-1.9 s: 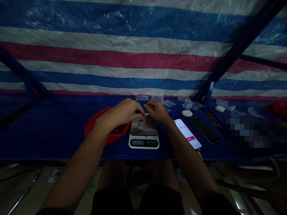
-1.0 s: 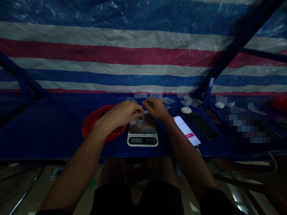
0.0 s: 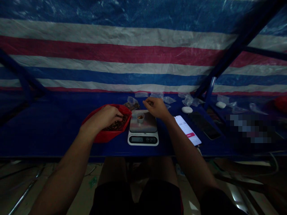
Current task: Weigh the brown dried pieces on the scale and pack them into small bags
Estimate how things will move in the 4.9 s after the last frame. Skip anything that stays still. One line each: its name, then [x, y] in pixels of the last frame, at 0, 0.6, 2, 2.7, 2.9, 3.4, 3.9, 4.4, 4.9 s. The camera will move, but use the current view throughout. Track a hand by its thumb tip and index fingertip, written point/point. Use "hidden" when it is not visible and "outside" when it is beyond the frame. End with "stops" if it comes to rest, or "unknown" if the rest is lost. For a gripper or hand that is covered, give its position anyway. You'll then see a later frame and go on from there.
left hand: [120, 119]/[124, 122] [118, 118]/[122, 120] [140, 114]/[142, 115] [118, 126]/[122, 128] [122, 128]/[122, 128] [136, 114]/[137, 115] [122, 115]/[122, 117] [118, 123]/[121, 122] [115, 120]/[119, 121]
right hand: [143, 102]/[144, 106] [143, 102]/[144, 107] [143, 103]/[145, 107] [153, 122]/[152, 121] [154, 120]/[153, 120] [148, 113]/[146, 114] [141, 113]/[139, 113] [143, 104]/[141, 105] [144, 103]/[142, 105]

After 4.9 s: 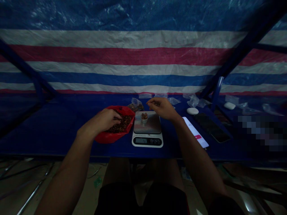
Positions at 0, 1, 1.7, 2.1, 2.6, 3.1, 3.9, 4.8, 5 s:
left hand: [119, 121]/[123, 121] [142, 114]/[146, 117] [143, 115]/[147, 118] [144, 115]/[149, 116] [137, 119]/[138, 117] [140, 121]/[140, 120] [139, 121]/[140, 122] [141, 117]/[144, 116] [143, 117]/[145, 117]

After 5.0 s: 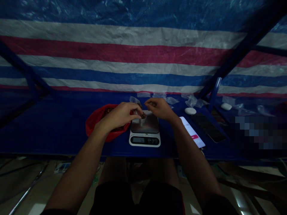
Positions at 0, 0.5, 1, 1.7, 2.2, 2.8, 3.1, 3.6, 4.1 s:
left hand: [141, 116]/[143, 116] [138, 113]/[140, 113] [117, 127]/[119, 125] [128, 116]/[131, 116] [144, 113]/[147, 115] [146, 114]/[148, 116] [142, 112]/[148, 113] [135, 103]/[135, 94] [137, 101]/[138, 94]

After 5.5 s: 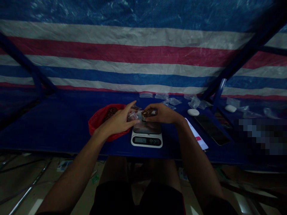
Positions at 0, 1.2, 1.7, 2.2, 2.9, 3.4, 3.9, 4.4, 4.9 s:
small clear plastic cup: [144, 116] [144, 113] [143, 111] [148, 100] [148, 98] [146, 111] [146, 116] [145, 118] [145, 118]
small clear zip bag of brown pieces: [135, 115] [137, 114] [136, 112] [139, 100] [130, 99] [127, 100] [129, 101] [136, 105] [139, 103]
left hand: [139, 121]/[137, 101] [142, 121]/[140, 99] [142, 119]/[142, 97] [149, 106]/[145, 86] [134, 94]/[128, 83] [122, 91]/[125, 83] [124, 93]/[128, 83] [132, 98]/[138, 87] [143, 100]/[141, 89]
right hand: [145, 120]/[143, 114] [144, 119]/[140, 112] [144, 115]/[136, 109] [145, 101]/[145, 95] [148, 103]/[147, 92] [142, 117]/[141, 109] [146, 120]/[142, 113] [144, 101]/[143, 99] [147, 97]/[147, 99]

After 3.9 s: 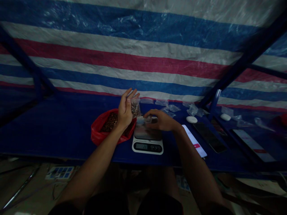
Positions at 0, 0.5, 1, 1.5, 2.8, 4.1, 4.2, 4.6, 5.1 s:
small clear zip bag of brown pieces: [135, 108] [142, 112] [144, 110] [145, 112] [144, 111] [140, 111] stops
left hand: [129, 100]/[133, 90] [137, 105]/[142, 94] [147, 107]/[145, 96] [147, 106]/[148, 106] [144, 104]/[143, 105] unknown
right hand: [147, 126]/[144, 119] [147, 108]/[146, 106] [150, 104]/[150, 106] [149, 106]/[150, 108] [149, 106]/[149, 109] [149, 107]/[147, 107] stops

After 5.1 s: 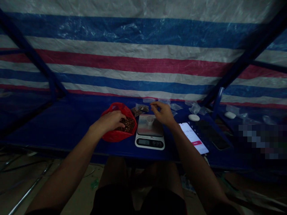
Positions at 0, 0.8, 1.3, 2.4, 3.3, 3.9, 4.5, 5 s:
left hand: [123, 125]/[126, 123] [123, 123]/[126, 125] [151, 117]/[154, 120] [134, 122]/[133, 123] [146, 118]/[151, 115] [124, 128]/[127, 126] [122, 126]/[126, 127] [126, 123]/[131, 124]

